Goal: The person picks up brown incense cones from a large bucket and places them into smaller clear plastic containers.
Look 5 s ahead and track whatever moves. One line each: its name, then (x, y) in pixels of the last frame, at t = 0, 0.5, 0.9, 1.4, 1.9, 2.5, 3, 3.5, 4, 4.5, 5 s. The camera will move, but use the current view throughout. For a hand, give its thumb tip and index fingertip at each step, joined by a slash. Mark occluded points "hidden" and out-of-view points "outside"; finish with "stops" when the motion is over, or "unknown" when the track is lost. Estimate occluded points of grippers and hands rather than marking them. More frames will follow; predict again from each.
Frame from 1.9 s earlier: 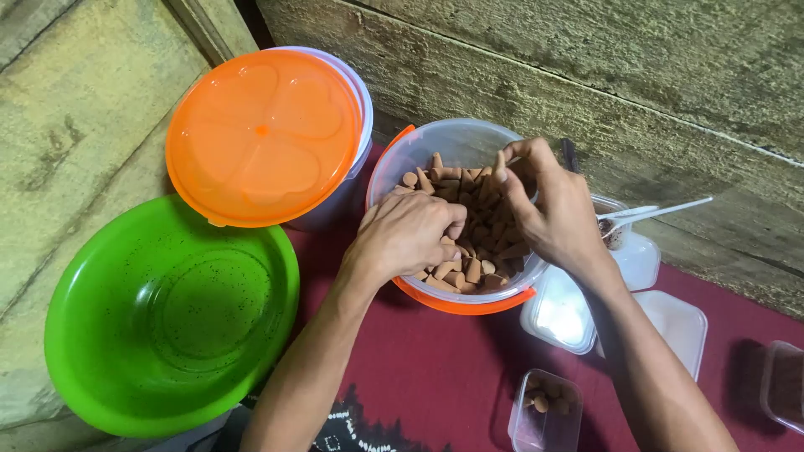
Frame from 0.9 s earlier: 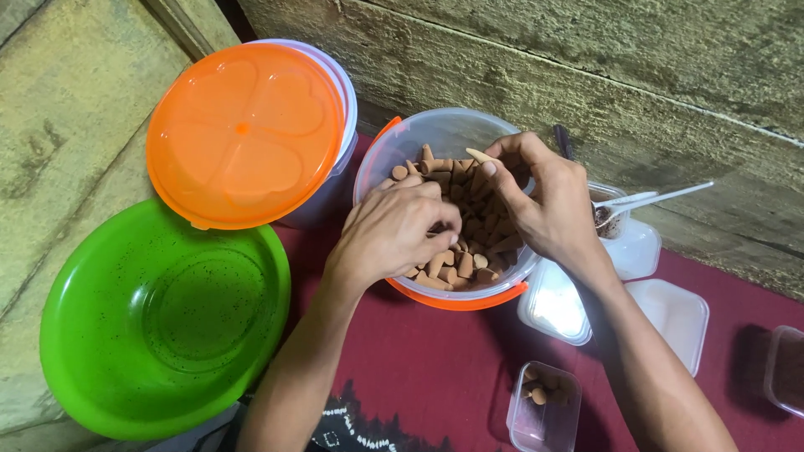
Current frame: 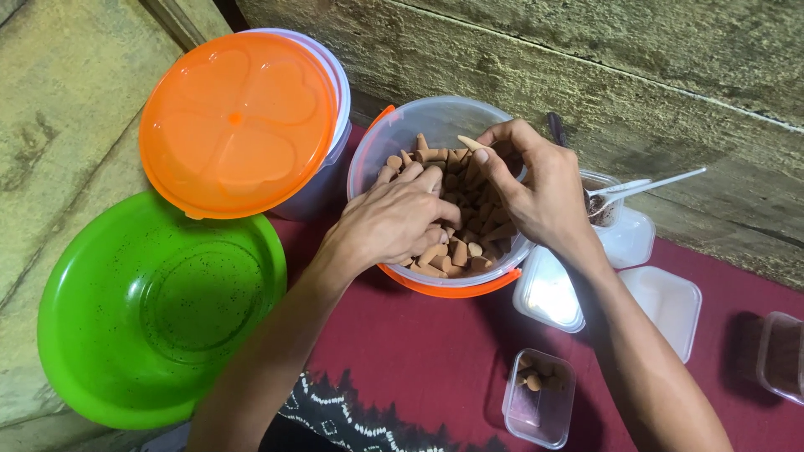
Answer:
pale tan incense cone: (471, 143) (467, 145) (484, 142) (602, 393) outside (584, 436) (578, 419) (562, 417) (549, 413) (546, 404) (547, 401)
brown incense cone: hidden hidden (458, 195) (558, 417) (534, 425) (521, 423) (516, 419) (509, 412) (519, 409) stops
left hand: (442, 235)/(452, 231) (440, 220)/(438, 228) (435, 182)/(449, 182) (535, 422)/(535, 410) (522, 431)/(543, 408) (528, 444)/(530, 410) (524, 440)/(526, 408) (515, 430)/(516, 400) (522, 424)/(527, 399) (522, 425)/(527, 396) (517, 421)/(521, 393)
right hand: (480, 151)/(480, 144) (477, 154)/(479, 148) (494, 152)/(500, 145) (612, 403)/(600, 394) outside/(583, 447) (580, 442)/(580, 429) (565, 427)/(576, 408) (557, 419)/(570, 416) (564, 429)/(564, 424) (549, 414)/(554, 410) (552, 414)/(551, 407)

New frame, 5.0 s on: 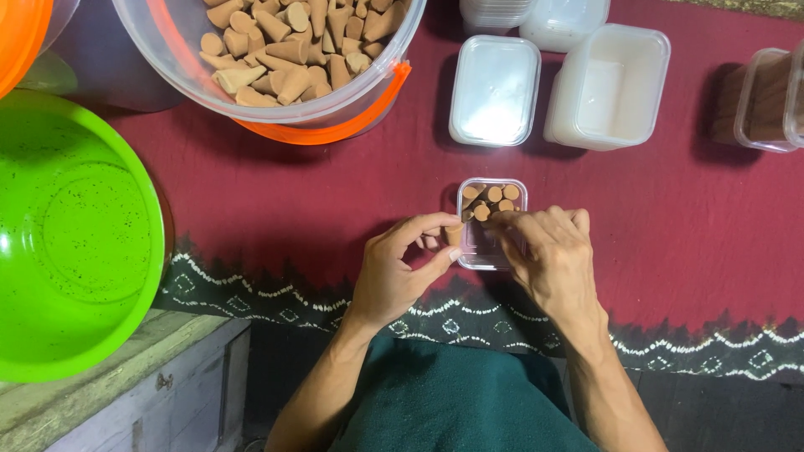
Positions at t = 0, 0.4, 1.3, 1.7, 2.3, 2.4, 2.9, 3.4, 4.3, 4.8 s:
brown incense cone: (455, 235) (455, 236) (458, 237) (496, 246) (520, 233) (518, 232) (529, 243) (527, 234) (519, 225) (519, 225)
left hand: (458, 250)/(457, 220) (461, 254)/(459, 224) (462, 253)/(461, 224) (504, 259)/(488, 241) (475, 242)/(476, 247) (474, 243)/(472, 248) (491, 270)/(490, 236) (531, 239)/(542, 217) (515, 226)/(531, 214) (526, 225)/(524, 219)
right hand: (503, 234)/(500, 227) (508, 227)/(504, 225) (511, 224)/(506, 219) (498, 275)/(508, 262) (538, 245)/(535, 240) (534, 243)/(528, 238) (556, 250)/(561, 239) (534, 252)/(536, 233) (546, 243)/(545, 233) (544, 242)/(543, 233)

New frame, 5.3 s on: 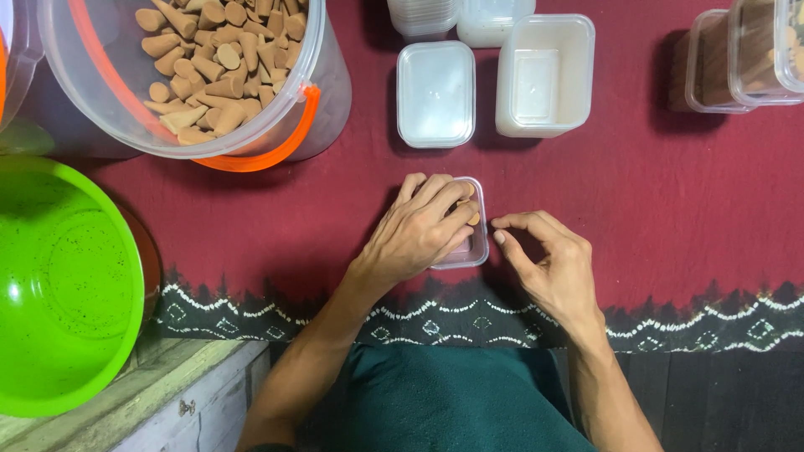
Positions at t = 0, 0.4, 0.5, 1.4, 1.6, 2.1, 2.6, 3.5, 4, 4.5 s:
brown incense cone: (474, 218) (474, 218) (473, 218) (470, 218) (470, 219) (468, 222) (457, 249) hidden hidden hidden
left hand: (471, 223)/(474, 210) (473, 220)/(472, 209) (472, 221)/(473, 208) (470, 222)/(468, 209) (468, 224)/(470, 207) (430, 239)/(434, 220) (426, 262)/(426, 239) (425, 247)/(429, 235) (428, 242)/(429, 224) (429, 242)/(430, 226)
right hand: (494, 235)/(492, 227) (493, 234)/(491, 227) (493, 235)/(491, 228) (484, 236)/(483, 225) (483, 238)/(482, 225) (473, 247)/(473, 230) (465, 250)/(471, 227) (476, 261)/(472, 198) (482, 260)/(480, 204) (482, 263)/(475, 197)

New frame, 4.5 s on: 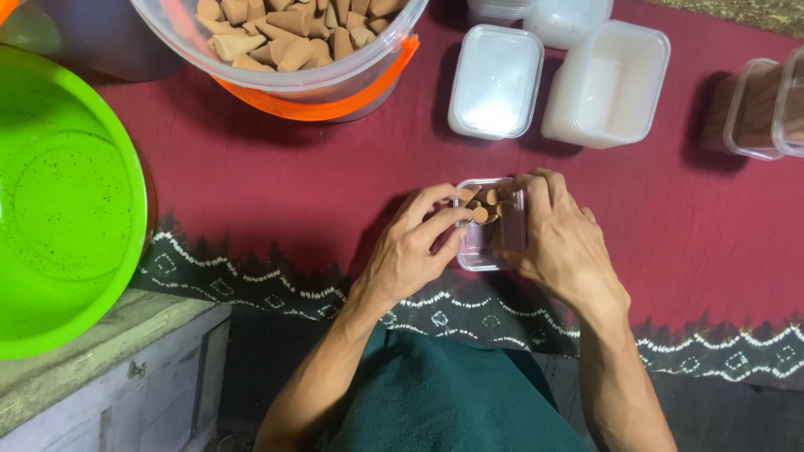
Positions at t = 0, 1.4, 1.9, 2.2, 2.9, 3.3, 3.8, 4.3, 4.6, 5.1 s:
left hand: (468, 228)/(474, 212) (468, 229)/(473, 214) (467, 229)/(472, 216) (467, 229)/(473, 216) (468, 227)/(478, 212) (467, 224)/(477, 211) (474, 219)/(485, 204) (460, 230)/(468, 203) (290, 136)/(292, 87) outside
right hand: (509, 258)/(517, 191) (507, 237)/(514, 222) (505, 231)/(519, 220) (505, 231)/(521, 220) (504, 234)/(520, 216) (507, 236)/(522, 216) (513, 239)/(536, 215) (527, 235)/(546, 210) (494, 168)/(505, 125) outside

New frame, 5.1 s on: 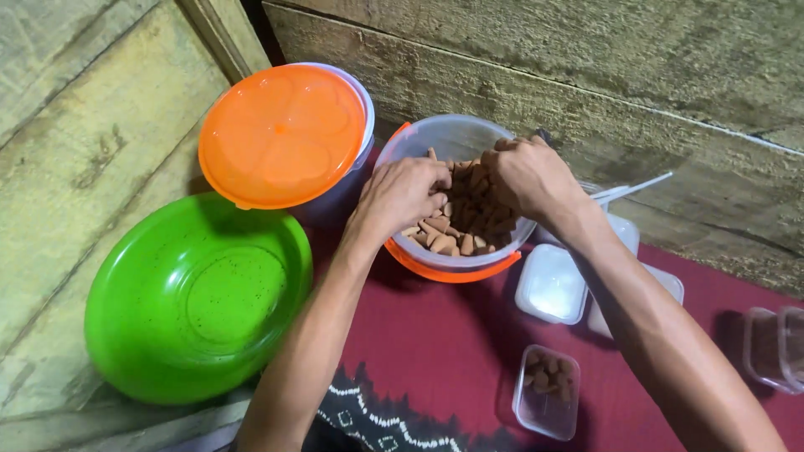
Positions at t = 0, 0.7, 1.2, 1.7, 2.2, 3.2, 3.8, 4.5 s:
brown incense cone: hidden hidden hidden hidden hidden (460, 191) (661, 351) (690, 364)
long brown incense cone: hidden hidden hidden hidden hidden hidden (678, 364) (705, 377)
left hand: (440, 197)/(448, 185) (441, 208)/(438, 207) (443, 212)/(446, 208) (440, 205)/(456, 200) (443, 210)/(448, 204) (453, 193)/(467, 181) (639, 352)/(657, 337) (680, 361)/(679, 352)
right hand: (495, 182)/(499, 174) (490, 193)/(488, 180) (479, 194)/(486, 173) (472, 187)/(480, 166) (476, 180)/(482, 161) (470, 172)/(476, 150) (677, 372)/(689, 355) (704, 380)/(703, 362)

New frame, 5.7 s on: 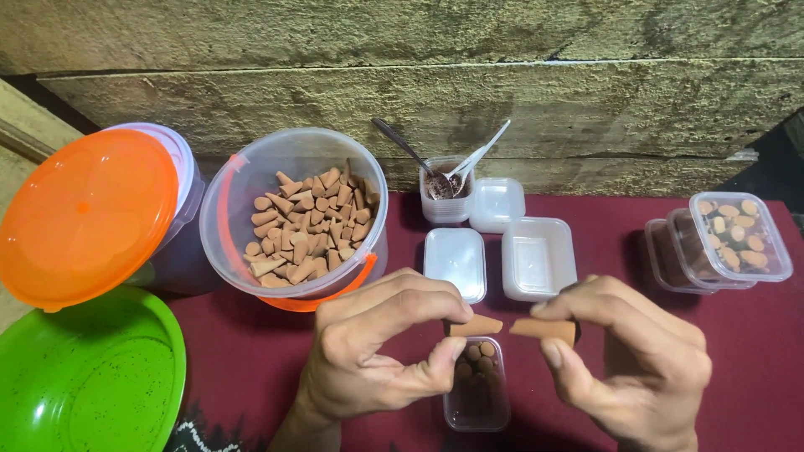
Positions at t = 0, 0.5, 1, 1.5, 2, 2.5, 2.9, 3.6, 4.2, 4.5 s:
brown incense cone: (475, 326) (478, 335) (481, 361) (484, 354) (480, 349) (461, 360) (461, 376) (458, 375) (457, 388) (464, 394)
long brown incense cone: (544, 329) (549, 319) (546, 356) (543, 350) (536, 345) (536, 358) (507, 377) (497, 384) (514, 377) (506, 384)
left hand: (465, 327)/(463, 316) (471, 338)/(468, 324) (471, 362)/(471, 350) (476, 357)/(474, 349) (473, 350)/(473, 346) (453, 364)/(457, 351) (453, 383)/(460, 362) (456, 387)/(463, 377) (448, 394)/(443, 384) (465, 399)/(454, 391)
right hand: (541, 330)/(542, 315) (542, 320)/(550, 297) (540, 365)/(544, 333) (541, 352)/(542, 329) (533, 345)/(530, 329) (531, 362)/(527, 350) (507, 388)/(506, 364) (499, 396)/(496, 368) (512, 391)/(532, 386) (513, 390)/(513, 377)

